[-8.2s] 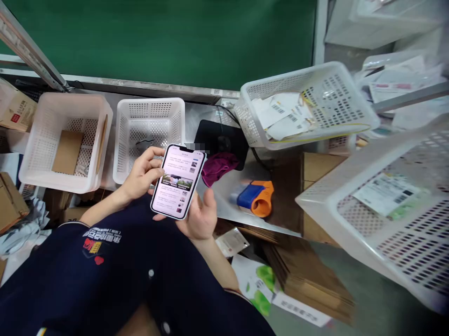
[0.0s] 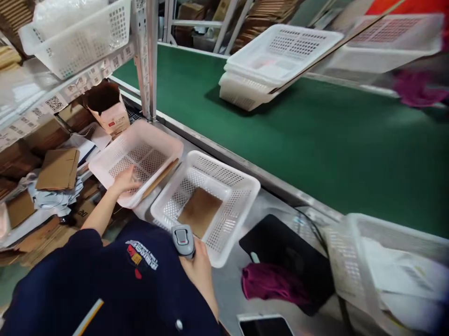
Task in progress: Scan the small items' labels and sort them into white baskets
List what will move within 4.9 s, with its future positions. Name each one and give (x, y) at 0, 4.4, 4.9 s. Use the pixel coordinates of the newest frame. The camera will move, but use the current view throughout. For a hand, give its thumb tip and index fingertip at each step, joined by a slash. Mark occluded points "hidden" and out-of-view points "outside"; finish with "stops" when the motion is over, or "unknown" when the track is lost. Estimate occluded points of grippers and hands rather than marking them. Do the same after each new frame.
grey barcode scanner: (183, 240) hidden (214, 245)
small item in clear plastic bag: hidden (193, 177) (190, 202)
left hand: (139, 184)/(137, 168) (179, 191)/(188, 186) (138, 148)/(134, 141)

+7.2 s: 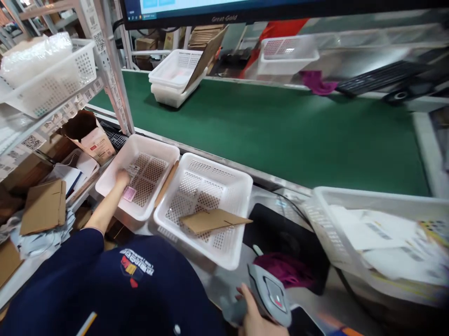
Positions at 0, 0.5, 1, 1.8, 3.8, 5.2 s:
grey barcode scanner: hidden (220, 238) (209, 222) (203, 242) hidden (216, 255)
white barcode label: (132, 173) (132, 172) (186, 185) (202, 205) stops
small pink box: (130, 194) (130, 194) (130, 194) (163, 180) (183, 232) (196, 203)
left hand: (134, 173)/(131, 172) (134, 173)/(131, 171) (188, 198)/(187, 188) (158, 187)/(158, 168) (181, 218)/(185, 214) (187, 193)/(188, 198)

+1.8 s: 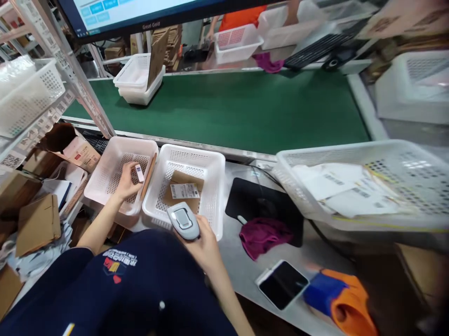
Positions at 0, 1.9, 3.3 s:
grey barcode scanner: (184, 221) hidden (203, 232)
small pink box: (140, 173) (163, 215) (175, 189)
left hand: (140, 181)/(136, 164) (163, 204)/(168, 201) (169, 182)/(170, 186)

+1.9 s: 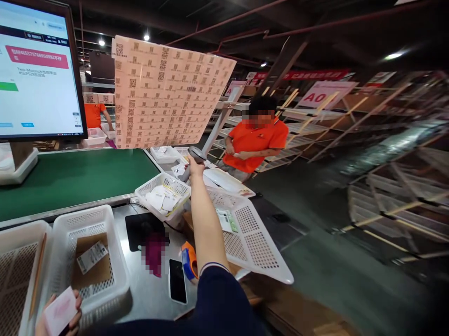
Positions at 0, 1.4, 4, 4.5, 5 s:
grey barcode scanner: (197, 155) (114, 294) hidden (107, 261) (97, 298)
small pink box: (60, 311) (73, 264) (68, 292) (63, 290) (65, 286)
left hand: (60, 297)/(69, 286) (68, 261)/(70, 264) (75, 263)/(76, 276) (70, 276)/(64, 285) (73, 271)/(72, 277)
right hand: (187, 155)/(189, 160) (106, 311)/(112, 291) unknown

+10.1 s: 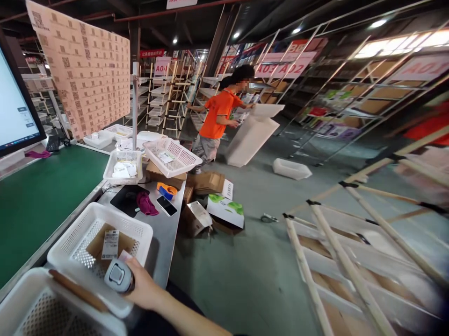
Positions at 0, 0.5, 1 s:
grey barcode scanner: (119, 276) (122, 280) (138, 281)
right hand: (118, 300)/(116, 270) (122, 303)/(117, 276) (138, 296)/(131, 275)

